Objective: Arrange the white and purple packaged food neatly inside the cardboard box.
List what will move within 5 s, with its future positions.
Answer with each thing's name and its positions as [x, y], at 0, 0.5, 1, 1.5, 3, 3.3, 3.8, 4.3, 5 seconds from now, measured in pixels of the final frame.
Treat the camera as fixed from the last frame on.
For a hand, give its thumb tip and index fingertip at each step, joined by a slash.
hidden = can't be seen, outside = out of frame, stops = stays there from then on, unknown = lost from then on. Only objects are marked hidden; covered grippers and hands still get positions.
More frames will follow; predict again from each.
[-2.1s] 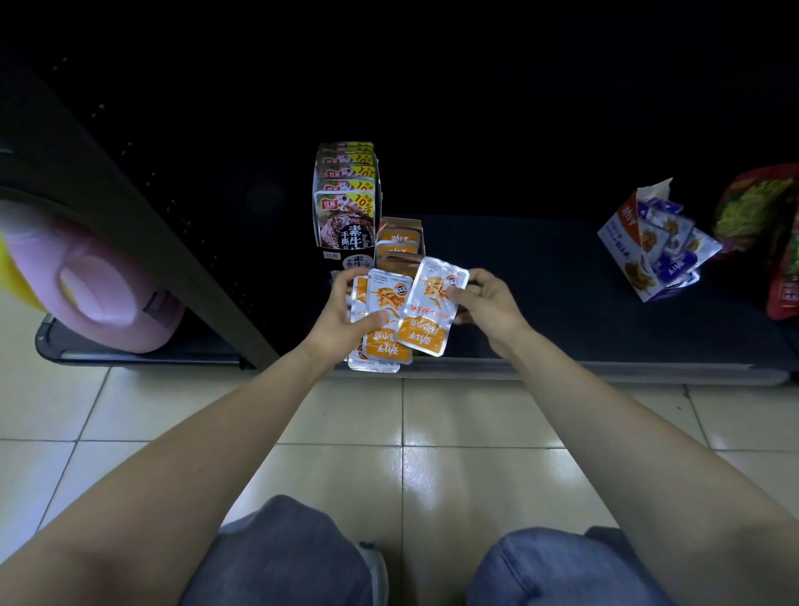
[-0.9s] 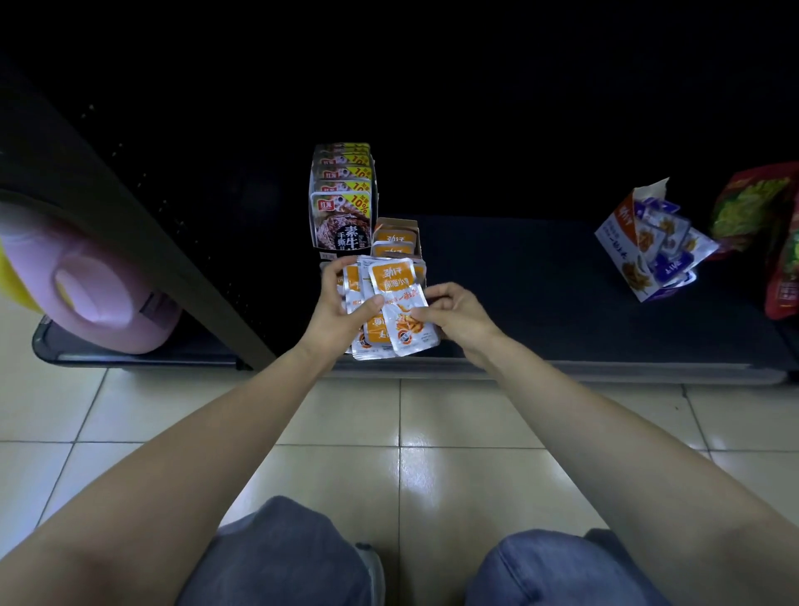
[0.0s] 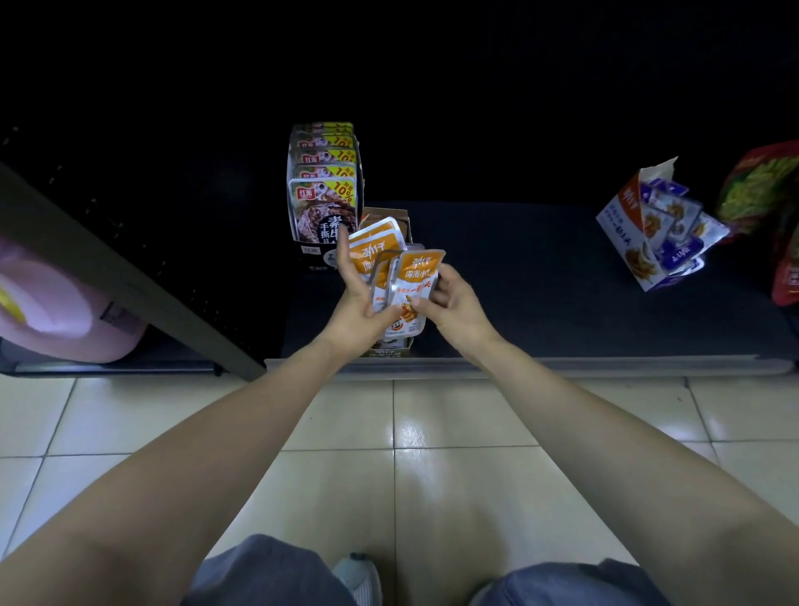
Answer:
bunch of orange and white snack packets: [382, 272] [384, 277] [385, 276] [386, 279] [376, 290] [374, 290] [382, 333] [382, 333] [378, 292]
orange and white snack packet: [411, 291] [409, 292] [397, 297] [386, 300] hidden hidden hidden hidden hidden
orange and white snack packet: hidden hidden hidden hidden [386, 316] [405, 303] [403, 286] [394, 320] [375, 327]
left hand: [399, 308]/[340, 231] [401, 304]/[367, 252] [393, 317]/[371, 265] [380, 323]/[351, 260] [371, 329]/[357, 309] [369, 330]/[358, 316] [389, 294]/[385, 291] [376, 318]/[359, 297] [387, 348]/[364, 300]
right hand: [414, 301]/[417, 273] [412, 303]/[420, 276] [403, 313]/[413, 282] [396, 320]/[404, 288] [409, 296]/[407, 295] [442, 293]/[447, 290] [443, 311]/[448, 293] [408, 325]/[419, 323] [392, 336]/[394, 332]

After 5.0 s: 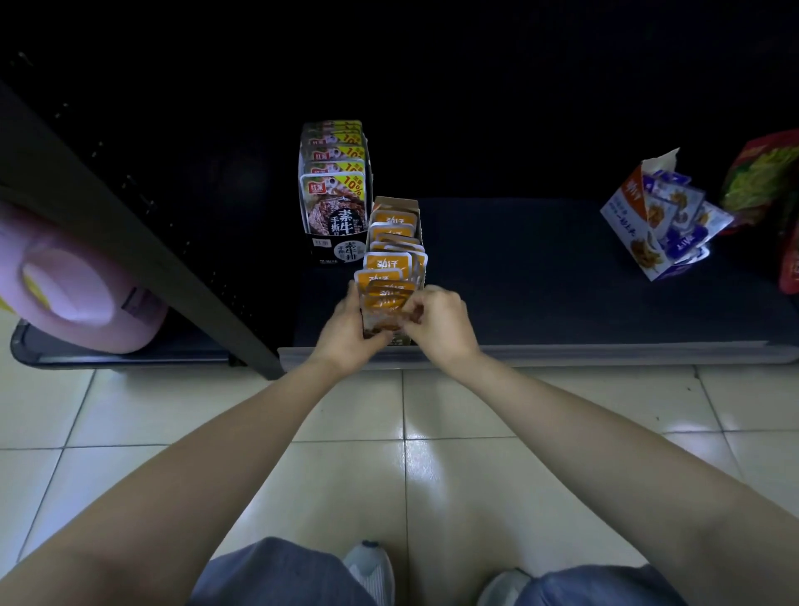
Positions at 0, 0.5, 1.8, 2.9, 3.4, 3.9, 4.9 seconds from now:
left hand: [397, 333]/[375, 289] [393, 317]/[365, 265] [402, 330]/[371, 251] [404, 330]/[365, 254] [403, 328]/[382, 258] [391, 317]/[353, 254] [403, 313]/[392, 270]
right hand: [403, 322]/[405, 318] [408, 317]/[419, 310] [397, 262]/[400, 235] [392, 273]/[387, 248] [396, 279]/[390, 252] [386, 294]/[380, 260] [421, 270]/[406, 259]

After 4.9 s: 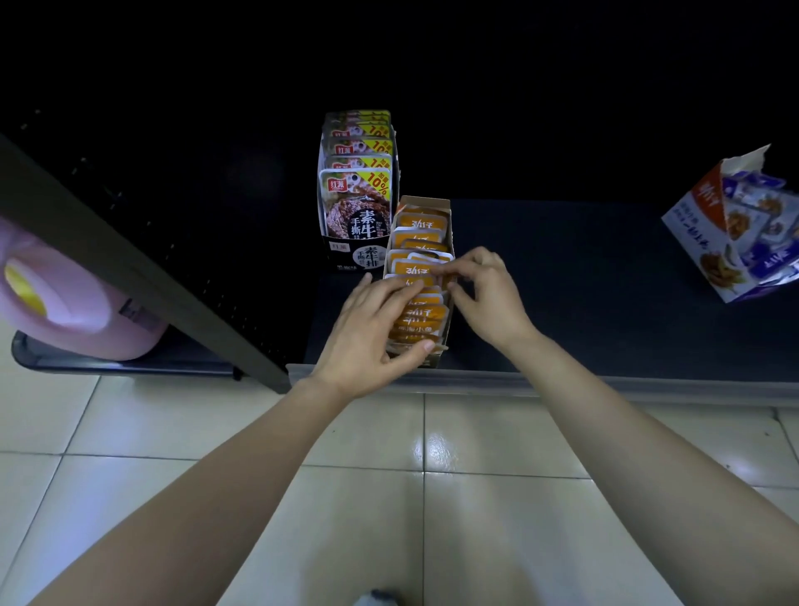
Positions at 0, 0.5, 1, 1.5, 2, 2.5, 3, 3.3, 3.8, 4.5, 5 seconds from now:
right hand: [452, 283]/[435, 268] [431, 289]/[431, 280] [442, 283]/[433, 272] [435, 272]/[438, 262] [442, 280]/[431, 275] [441, 276]/[443, 272] [450, 264]/[434, 255] [423, 261]/[424, 255] [435, 275]/[429, 270] [427, 257]/[430, 252] [446, 264]/[445, 258]

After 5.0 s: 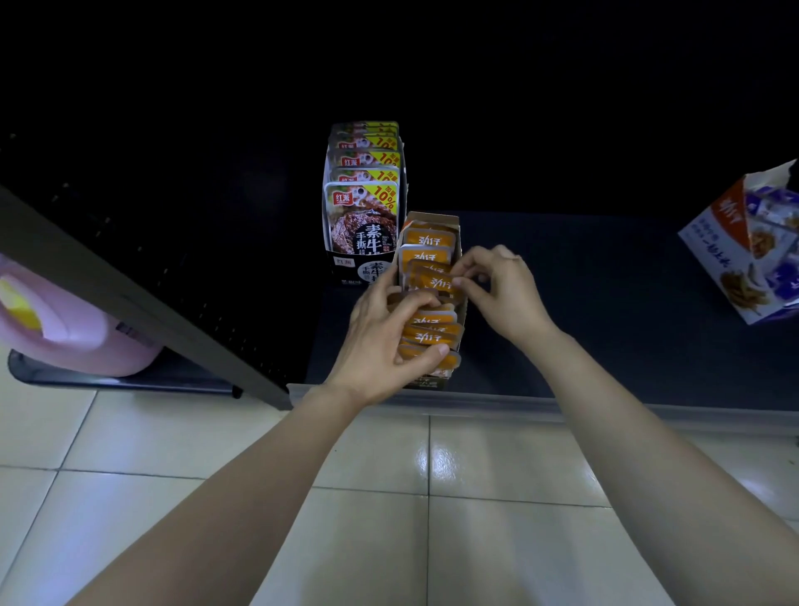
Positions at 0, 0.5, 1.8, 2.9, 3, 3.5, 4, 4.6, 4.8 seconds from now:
left hand: [444, 344]/[437, 306] [446, 346]/[438, 306] [429, 326]/[416, 275] [420, 308]/[409, 271] [419, 305]/[411, 267] [407, 291]/[401, 266] [389, 287]/[391, 265] [404, 277]/[409, 263] [400, 285]/[407, 267]
right hand: [455, 282]/[453, 276] [434, 280]/[432, 272] [439, 293]/[432, 262] [437, 298]/[447, 265] [445, 296]/[454, 262] [442, 299]/[448, 266] [454, 283]/[448, 256] [424, 277]/[423, 260] [426, 279]/[432, 251]

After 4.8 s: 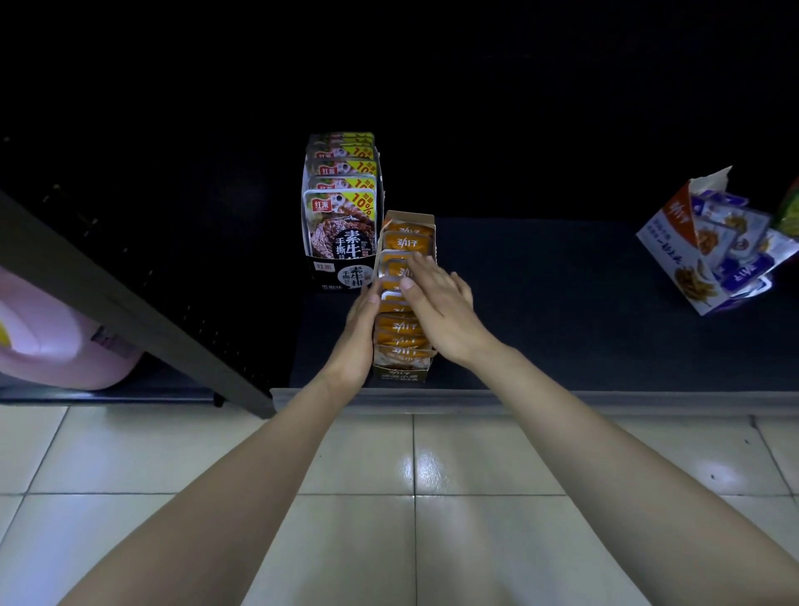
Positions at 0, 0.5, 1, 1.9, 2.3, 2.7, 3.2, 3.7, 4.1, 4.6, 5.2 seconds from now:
bunch of orange and white snack packets: [399, 315] [402, 314] [401, 312] [443, 292] [449, 272] [427, 240] [412, 228] [418, 227] [414, 226] stops
narrow brown cardboard snack box: [404, 297] [404, 297] [404, 297] [440, 282] [447, 263] [422, 229] [411, 222] [414, 217] stops
left hand: [381, 286]/[386, 269] [374, 283]/[383, 269] [369, 300]/[397, 284] [439, 323]/[425, 288] [441, 302]/[422, 277] [427, 269]/[413, 249] [398, 253]/[382, 258] [419, 258]/[394, 200] [418, 255]/[406, 189] [416, 259]/[409, 206] [418, 266]/[406, 227]
right hand: [405, 279]/[410, 254] [409, 283]/[411, 253] [379, 312]/[386, 279] [452, 316]/[455, 309] [455, 291]/[453, 286] [443, 255]/[442, 241] [408, 248]/[418, 225] [432, 218]/[426, 192] [431, 228]/[411, 208] [426, 203]/[422, 184] [413, 199]/[415, 196]

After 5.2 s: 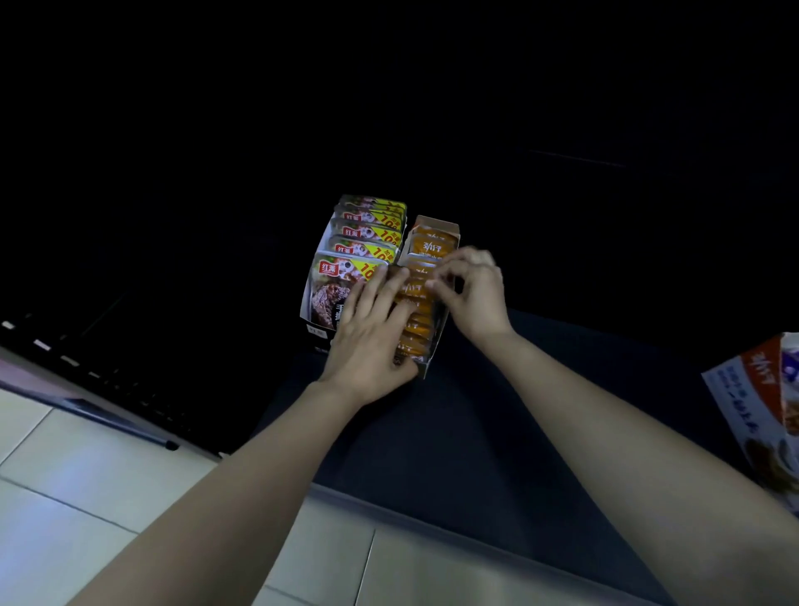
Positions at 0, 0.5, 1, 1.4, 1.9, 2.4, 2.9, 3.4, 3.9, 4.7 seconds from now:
left hand: [414, 357]/[412, 311] [426, 358]/[421, 283] [425, 357]/[419, 292] [423, 358]/[419, 293] [431, 354]/[422, 269] [436, 350]/[420, 275] [434, 351]/[417, 279] [434, 348]/[419, 273] [430, 336]/[398, 265] [425, 331]/[407, 264]
right hand: [429, 281]/[432, 278] [434, 297]/[425, 293] [429, 285]/[441, 260] [433, 262]/[441, 258] [439, 294]/[429, 288] [454, 281]/[443, 263] [438, 270]/[443, 258] [440, 266]/[441, 262] [447, 264]/[451, 237] [458, 291]/[456, 273]

